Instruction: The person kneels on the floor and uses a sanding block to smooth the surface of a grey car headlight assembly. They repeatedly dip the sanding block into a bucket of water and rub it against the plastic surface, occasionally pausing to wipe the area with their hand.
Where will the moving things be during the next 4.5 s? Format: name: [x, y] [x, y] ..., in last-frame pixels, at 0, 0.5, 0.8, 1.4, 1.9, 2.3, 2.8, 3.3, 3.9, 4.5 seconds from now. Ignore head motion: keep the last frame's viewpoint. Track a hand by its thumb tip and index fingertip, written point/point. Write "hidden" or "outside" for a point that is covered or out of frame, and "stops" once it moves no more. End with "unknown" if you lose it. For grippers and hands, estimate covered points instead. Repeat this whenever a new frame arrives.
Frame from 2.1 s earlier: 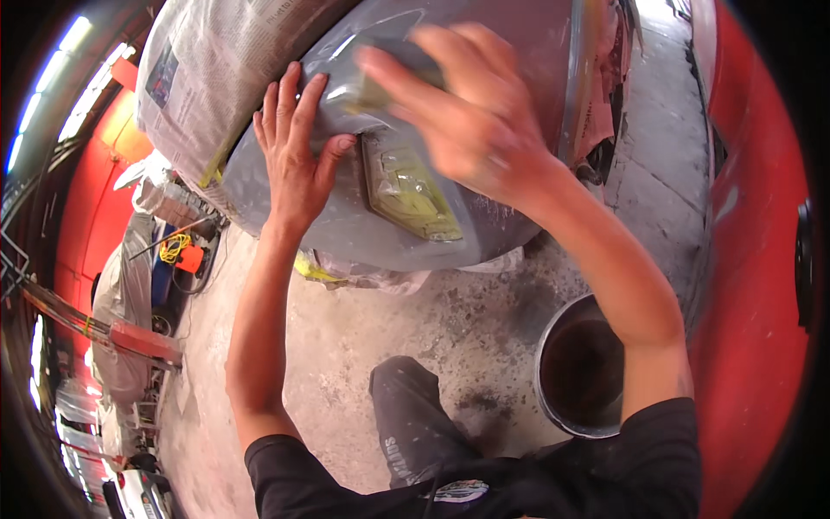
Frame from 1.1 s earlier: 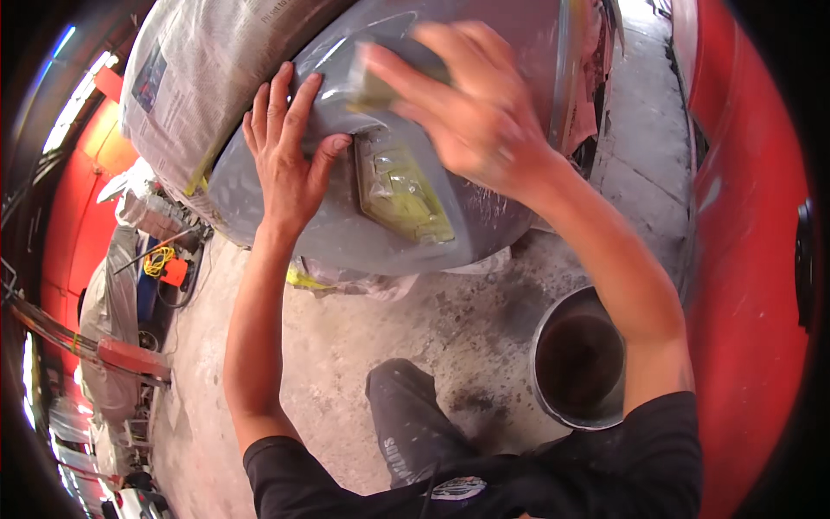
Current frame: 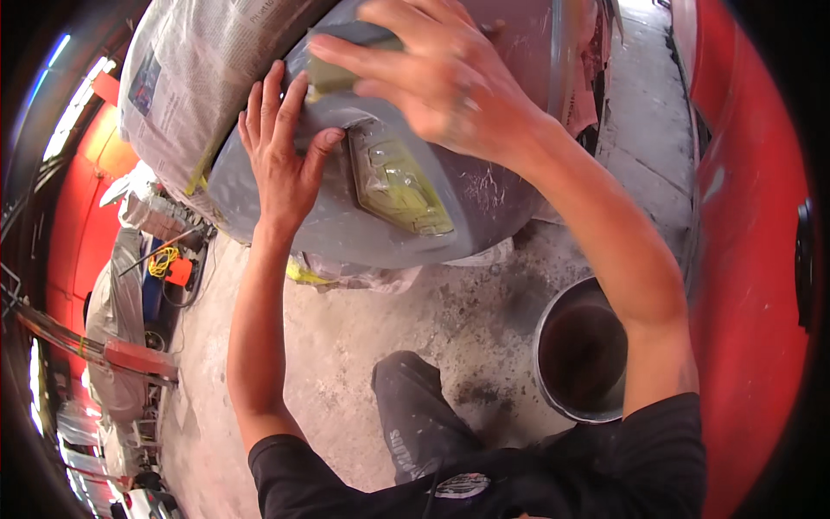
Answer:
sanding block with sandpaper: [357, 62] [449, 103] [407, 93] [377, 70] [424, 91] [379, 63] [555, 218] [601, 286] [579, 299] [575, 326]
left hand: [344, 132]/[306, 73] [343, 131]/[305, 74] [342, 132]/[304, 76] [344, 133]/[304, 76] [346, 129]/[302, 71] [348, 130]/[303, 72] [353, 115]/[316, 56] [467, 214]/[482, 156] [269, 151]/[271, 86] [430, 254]/[469, 225]
right hand: [387, 99]/[342, 60] [445, 122]/[404, 84] [415, 118]/[371, 78] [411, 100]/[359, 68] [428, 104]/[381, 69] [392, 85]/[345, 49] [555, 241]/[557, 200] [601, 285]/[608, 258] [579, 310]/[583, 282] [573, 332]/[575, 316]

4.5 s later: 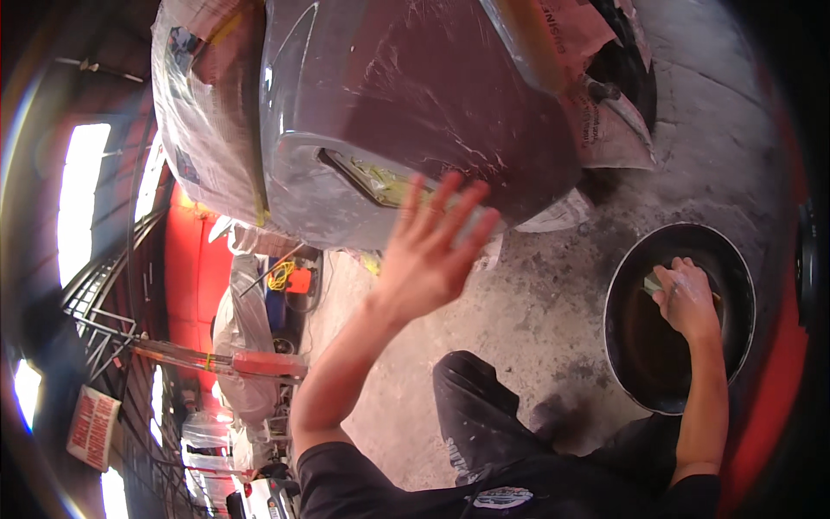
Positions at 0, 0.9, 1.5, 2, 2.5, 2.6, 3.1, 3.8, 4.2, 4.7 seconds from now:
sanding block with sandpaper: [661, 288] [486, 121] [493, 200] [480, 148] [530, 152] [538, 190] [490, 75] [497, 80] [497, 84] [550, 179]
left hand: [452, 236]/[479, 198] [329, 155]/[272, 123] [324, 156]/[267, 125] [324, 155]/[263, 123] [320, 160]/[260, 124] [319, 157]/[258, 124] [315, 159]/[255, 127] [311, 160]/[251, 127] stops
right hand: [660, 296]/[660, 276] [478, 138]/[495, 89] [470, 184]/[474, 163] [465, 166]/[481, 135] [518, 170]/[544, 140] [517, 188]/[541, 159] [496, 129]/[510, 91] [495, 129]/[516, 86] [502, 132]/[519, 92] [521, 172]/[543, 141]

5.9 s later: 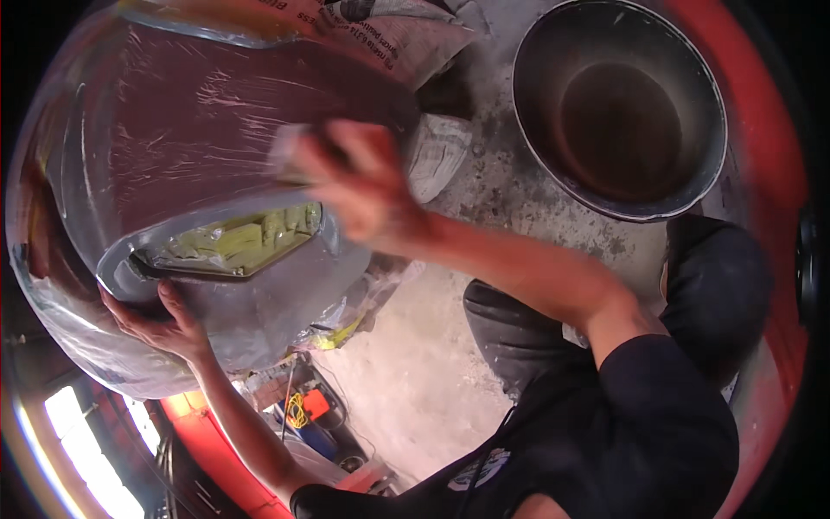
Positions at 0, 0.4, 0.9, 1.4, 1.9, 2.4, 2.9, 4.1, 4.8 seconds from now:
sanding block with sandpaper: [307, 154] [206, 189] [299, 159] [365, 158] [228, 169] [345, 165] [408, 145] [519, 100] [520, 105]
left hand: [160, 278]/[102, 291] [162, 276]/[103, 287] [160, 278]/[104, 289] [160, 271]/[100, 283] [159, 272]/[104, 284] [161, 275]/[103, 286] [177, 264]/[118, 251] [388, 227]/[370, 184] [357, 207]/[342, 157]
right hand: [304, 194]/[275, 156] [252, 211]/[208, 184] [328, 190]/[310, 155] [353, 176]/[337, 137] [273, 203]/[242, 156] [345, 196]/[326, 156] [401, 167]/[398, 125] [505, 89]/[522, 46] [504, 86]/[517, 48]

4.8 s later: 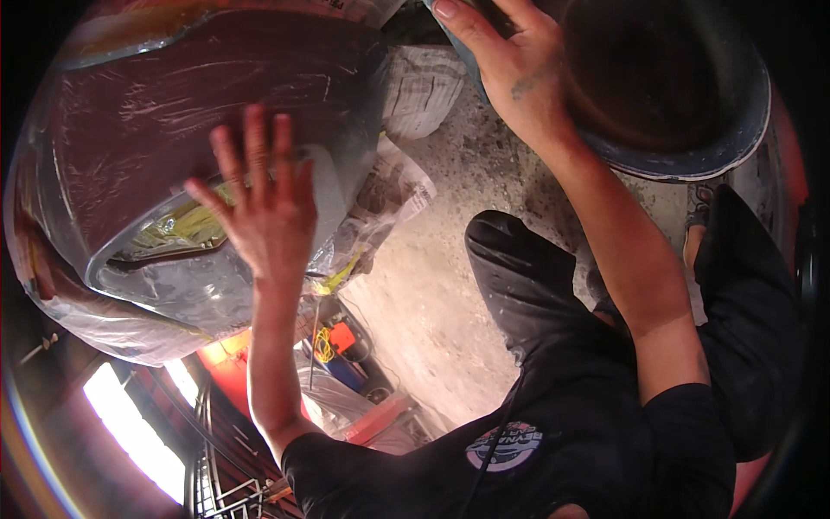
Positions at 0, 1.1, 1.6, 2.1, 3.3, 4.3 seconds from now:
sanding block with sandpaper: [475, 26] [449, 8] [459, 7] [369, 76] [253, 76] [237, 82]
left hand: [315, 161]/[286, 116] [352, 157]/[323, 109] [350, 147]/[327, 100] [229, 245]/[195, 229] [150, 280]/[113, 296] [150, 285]/[114, 300]
right hand: [445, 5]/outside [436, 13]/outside [440, 8]/outside [370, 102]/[369, 45] [248, 102]/[213, 56] [238, 102]/[198, 69]

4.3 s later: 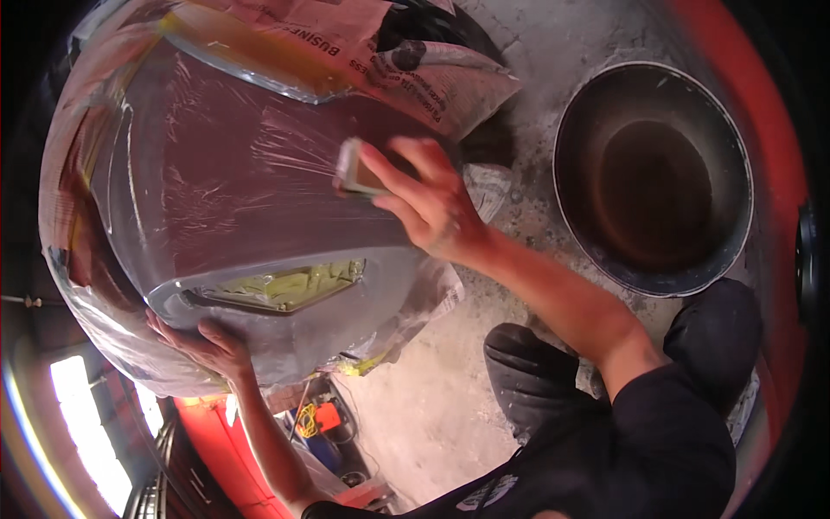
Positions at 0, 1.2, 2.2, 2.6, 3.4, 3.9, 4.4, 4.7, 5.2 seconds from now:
sanding block with sandpaper: [371, 170] [308, 112] [303, 129] [318, 184] [269, 120] [284, 117] [283, 97] [307, 115] [219, 73]
right hand: [361, 187]/[341, 142] [336, 146]/[315, 93] [314, 159]/[298, 104] [324, 186]/[303, 131] [277, 137]/[256, 84] [293, 137]/[280, 83] [277, 115]/[269, 66] [292, 123]/[277, 73] [227, 92]/[220, 47]

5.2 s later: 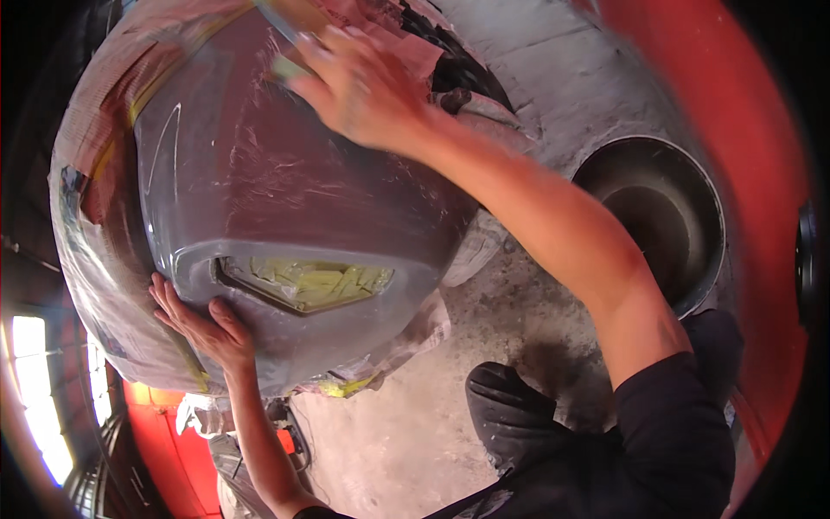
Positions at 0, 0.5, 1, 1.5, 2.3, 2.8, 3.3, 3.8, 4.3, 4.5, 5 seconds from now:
sanding block with sandpaper: [301, 69] [285, 57] [343, 105] [321, 94] [277, 45] [392, 152] [424, 177] [414, 157] [419, 136] [415, 165] [471, 232]
right hand: [305, 89]/[308, 46] [281, 75]/[294, 44] [322, 101]/[319, 62] [336, 118]/[334, 67] [276, 81]/[288, 41] [365, 160]/[369, 108] [418, 194]/[427, 147] [412, 184]/[424, 142] [406, 166]/[419, 126] [415, 189]/[427, 148] [444, 237]/[456, 206]

